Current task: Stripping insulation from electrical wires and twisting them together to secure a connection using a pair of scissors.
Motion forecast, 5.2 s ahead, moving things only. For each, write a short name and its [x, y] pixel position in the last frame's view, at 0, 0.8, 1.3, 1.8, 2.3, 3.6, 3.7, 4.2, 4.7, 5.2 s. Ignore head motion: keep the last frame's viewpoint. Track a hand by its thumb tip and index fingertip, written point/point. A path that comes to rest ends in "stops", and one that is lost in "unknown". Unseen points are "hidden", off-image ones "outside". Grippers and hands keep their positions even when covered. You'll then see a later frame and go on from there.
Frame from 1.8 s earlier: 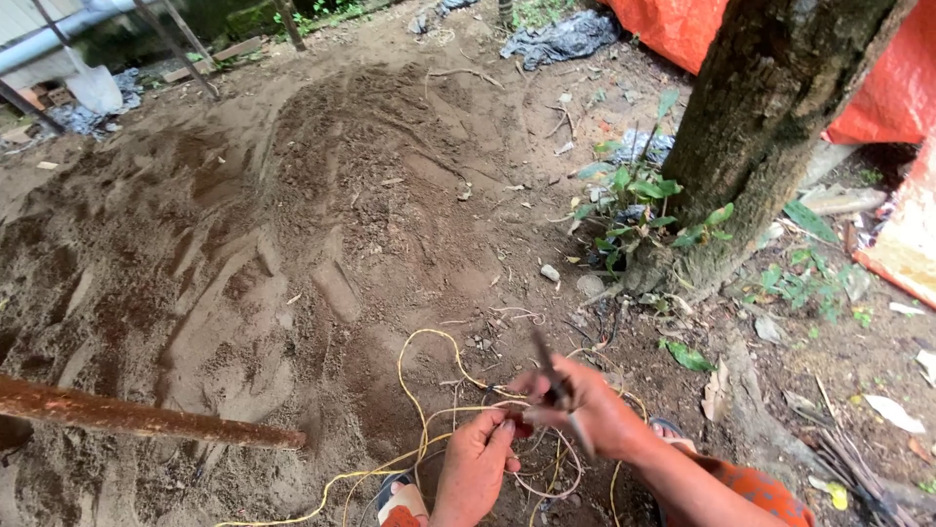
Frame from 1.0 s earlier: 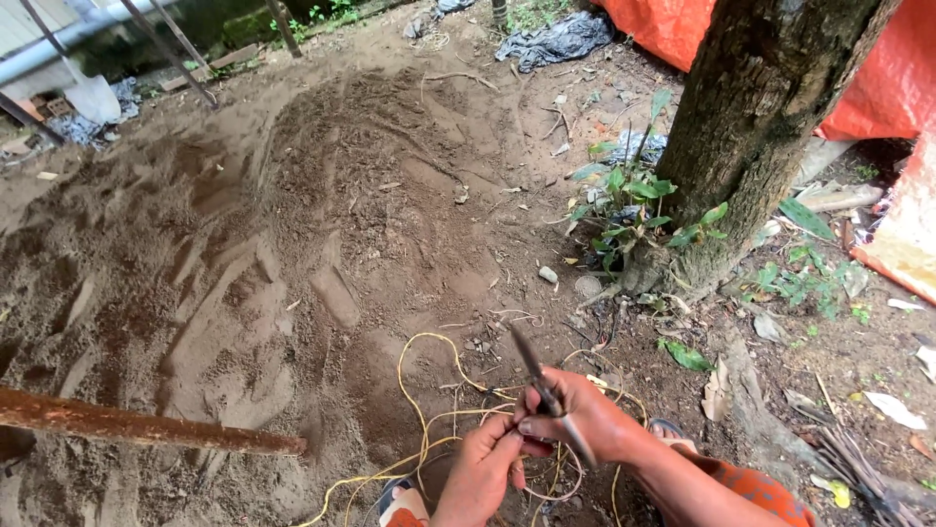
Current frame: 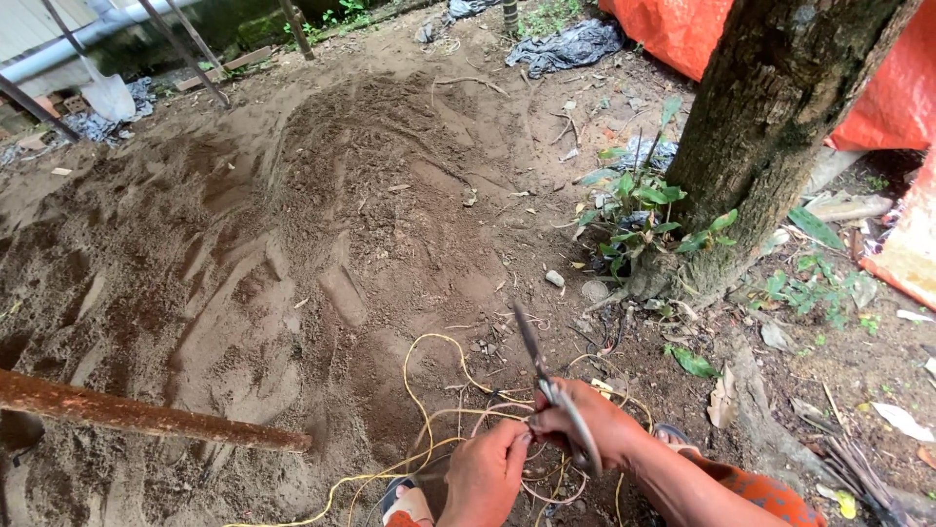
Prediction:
large metal scissors: [547, 385] [564, 387] [550, 389] [564, 399] [640, 362] [534, 387] [532, 385] [582, 356] [568, 371] [532, 372]
left hand: [522, 439]/[526, 442] [510, 432]/[522, 432] [520, 439]/[529, 447] [514, 449]/[530, 455] [520, 447]/[535, 435] [507, 439]/[515, 448] [505, 436]/[516, 442] [477, 424]/[479, 394] [502, 436]/[505, 419] [502, 449]/[512, 446]
right hand: [537, 424]/[545, 423] [539, 407]/[554, 403] [539, 431]/[546, 417] [533, 419]/[544, 416] [615, 369]/[593, 383] [517, 415]/[525, 408] [514, 421]/[521, 404] [557, 373]/[553, 404] [539, 404]/[553, 390] [510, 431]/[526, 404]

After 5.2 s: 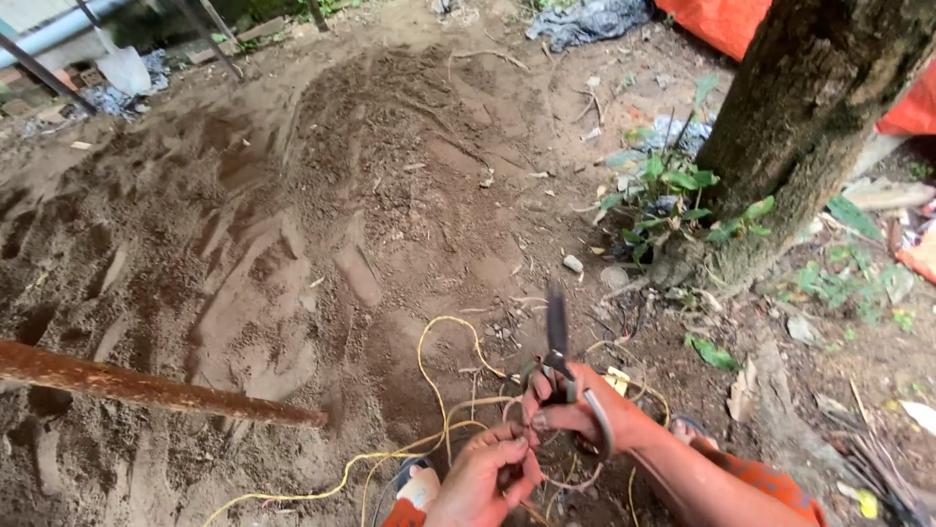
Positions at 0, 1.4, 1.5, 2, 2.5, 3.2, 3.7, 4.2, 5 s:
large metal scissors: [557, 369] [554, 372] [546, 378] [591, 354] [580, 375] [580, 371] [580, 368] [529, 375] [564, 362]
coiled pinkish electrical wire: [562, 454] [559, 458] [557, 454] [546, 456] [571, 462] [570, 456] [555, 476] [536, 445] [545, 438]
left hand: [522, 446]/[531, 443] [525, 446]/[524, 434] [529, 450]/[529, 436] [516, 438]/[520, 421] [538, 443]/[534, 426] [525, 441]/[525, 425] [519, 446]/[517, 428] [505, 437]/[518, 436] [509, 429]/[509, 411]
right hand: [533, 429]/[550, 401] [528, 412]/[544, 394] [529, 421]/[539, 402] [559, 392]/[578, 389] [560, 421]/[568, 402] [757, 329]/[734, 347] [555, 413]/[561, 394] [514, 426]/[516, 401] [562, 372]/[559, 379]

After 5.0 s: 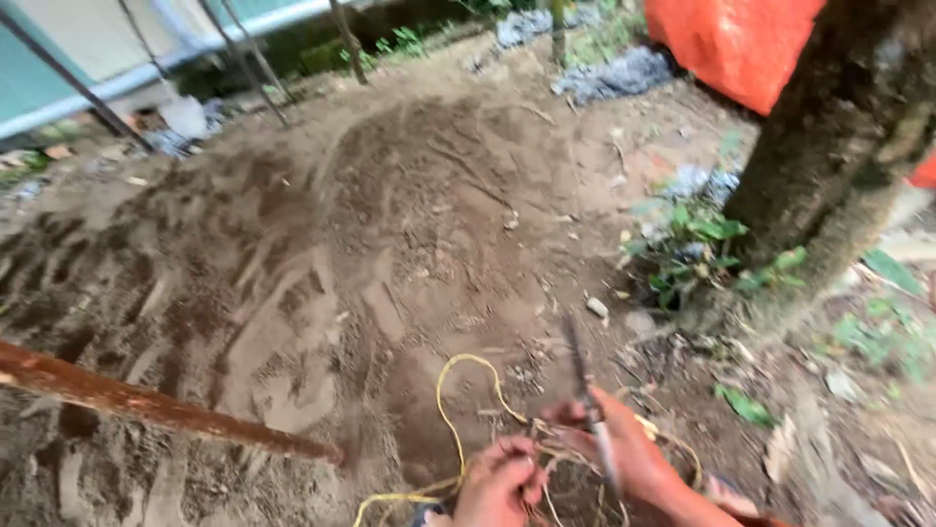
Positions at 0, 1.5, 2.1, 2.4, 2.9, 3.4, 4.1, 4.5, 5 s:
large metal scissors: [589, 404] [598, 403] [665, 411] [868, 441] [583, 407] [620, 370] [591, 411] [590, 427] [587, 437]
coiled pinkish electrical wire: [566, 483] [577, 508] [591, 505] [575, 503] [570, 497] [567, 497] [577, 496] [580, 503] [571, 500]
left hand: [529, 470]/[529, 451] [545, 469]/[535, 456] [573, 468]/[560, 452] [537, 445]/[532, 427] [543, 463]/[526, 455] [534, 469]/[520, 454] [556, 482]/[545, 470] [558, 471]/[562, 475] [515, 444]/[529, 438]
right hand: [587, 415]/[584, 422] [566, 453]/[581, 437] [631, 425]/[646, 430] outside [561, 458]/[574, 432] [578, 408]/[596, 400] [566, 456]/[577, 431] [570, 465]/[578, 437] [577, 487]/[575, 452]

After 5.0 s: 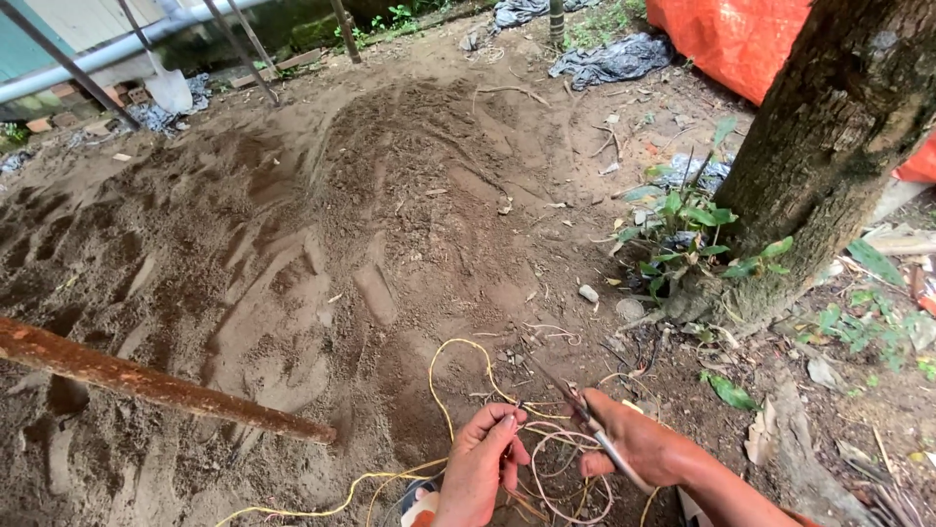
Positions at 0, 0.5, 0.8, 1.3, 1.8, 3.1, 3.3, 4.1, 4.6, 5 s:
large metal scissors: [582, 413] [563, 436] [557, 441] [557, 444] [547, 396] [585, 395] [589, 378] [558, 418] [605, 384] [605, 378]
coiled pinkish electrical wire: [566, 474] [563, 476] [561, 480] [554, 478] [558, 485] [577, 477] [571, 469] [544, 466] [561, 465] [573, 471]
left hand: [510, 421]/[525, 415] [504, 421]/[517, 419] [510, 427]/[519, 431] [494, 429]/[506, 436] [523, 452]/[526, 467] [544, 446]/[556, 447] [548, 461]/[557, 436] [490, 392]/[478, 379] [510, 400]/[505, 382] [524, 402]/[528, 395]
right hand: [572, 461]/[570, 428] [567, 493]/[562, 457] [568, 518]/[559, 465] [558, 486]/[544, 456] [529, 452]/[522, 420] [565, 431]/[559, 412] [565, 427]/[555, 394] [527, 455]/[536, 428] [560, 415]/[567, 409] [565, 400]/[574, 388]

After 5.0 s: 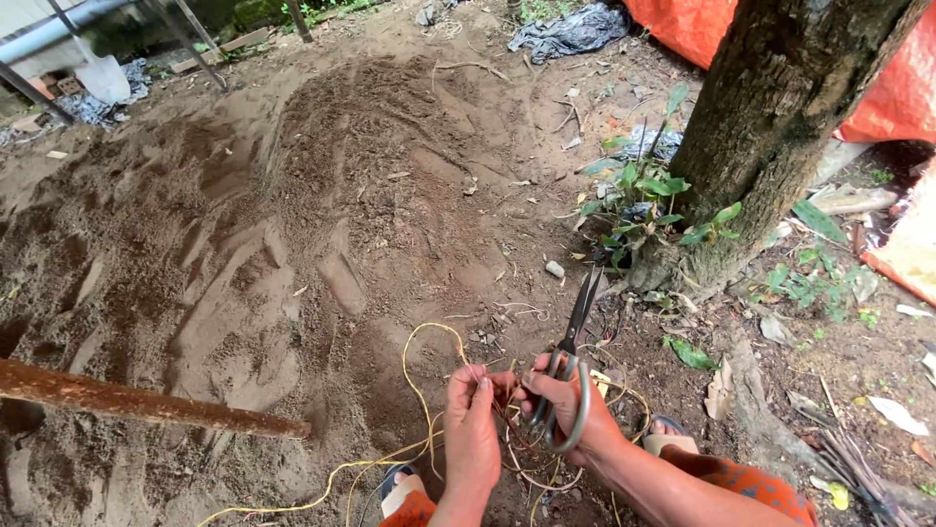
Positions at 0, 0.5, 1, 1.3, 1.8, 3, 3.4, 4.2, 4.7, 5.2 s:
large metal scissors: [566, 351] [577, 343] [582, 340] [567, 340] [588, 324] [547, 405] [550, 365] [575, 352] [558, 371] [554, 377]
left hand: [488, 381]/[492, 374] [480, 379]/[481, 369] [506, 396]/[512, 388] [515, 408]/[519, 401] [505, 408]/[508, 401] [469, 408]/[477, 402] [486, 425]/[488, 416] [488, 412]/[496, 399] [513, 426]/[519, 423] [471, 402]/[486, 386]
right hand: [527, 376]/[537, 364] [528, 378]/[531, 365] [540, 375]/[548, 369] [530, 378]/[539, 370] [540, 357]/[552, 353] [556, 462]/[546, 413] [524, 426]/[507, 382] [533, 401]/[530, 370] [529, 418]/[526, 397] [533, 421]/[534, 387]

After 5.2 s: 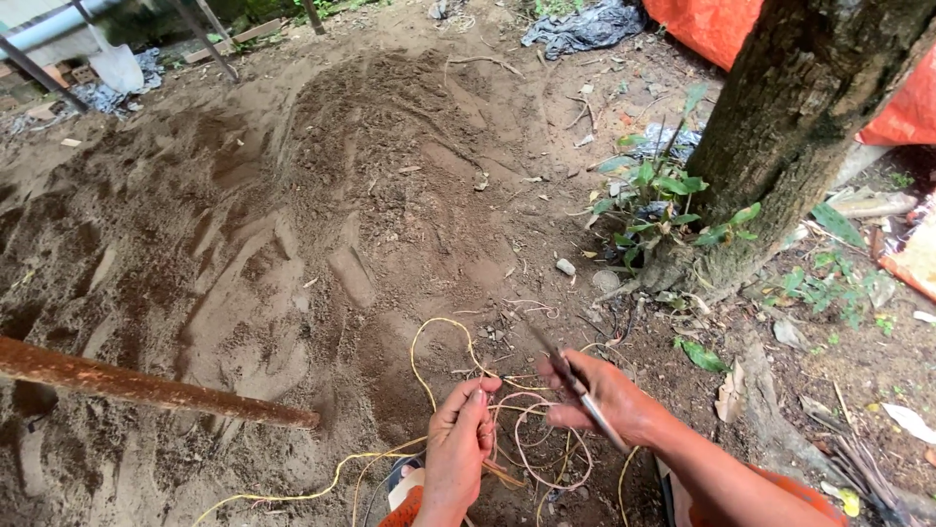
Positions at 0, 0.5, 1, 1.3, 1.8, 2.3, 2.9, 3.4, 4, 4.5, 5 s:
large metal scissors: [567, 375] [553, 405] [552, 408] [552, 407] [581, 365] [574, 378] [565, 373] [598, 352] [593, 348] [578, 363] [606, 348]
coiled pinkish electrical wire: [547, 442] [547, 445] [546, 446] [546, 445] [549, 443] [558, 443] [560, 447] [563, 443] [558, 441] [565, 447] [566, 446]
left hand: [482, 398]/[498, 382] [486, 404]/[507, 399] [497, 411]/[521, 408] [495, 412]/[518, 411] [485, 403]/[509, 402] [490, 415]/[504, 404] [512, 423]/[525, 421] [494, 412]/[497, 404] [484, 404]/[493, 373] [511, 406]/[495, 361] [501, 399]/[445, 344]
right hand: [545, 418]/[547, 384] [554, 471]/[550, 416] [560, 470]/[559, 434] [560, 469]/[546, 428] [572, 374]/[566, 388] [564, 420]/[533, 385] [538, 416]/[533, 388] [562, 395]/[559, 358] [561, 367]/[550, 355] [538, 408]/[541, 381] [559, 384]/[562, 376]

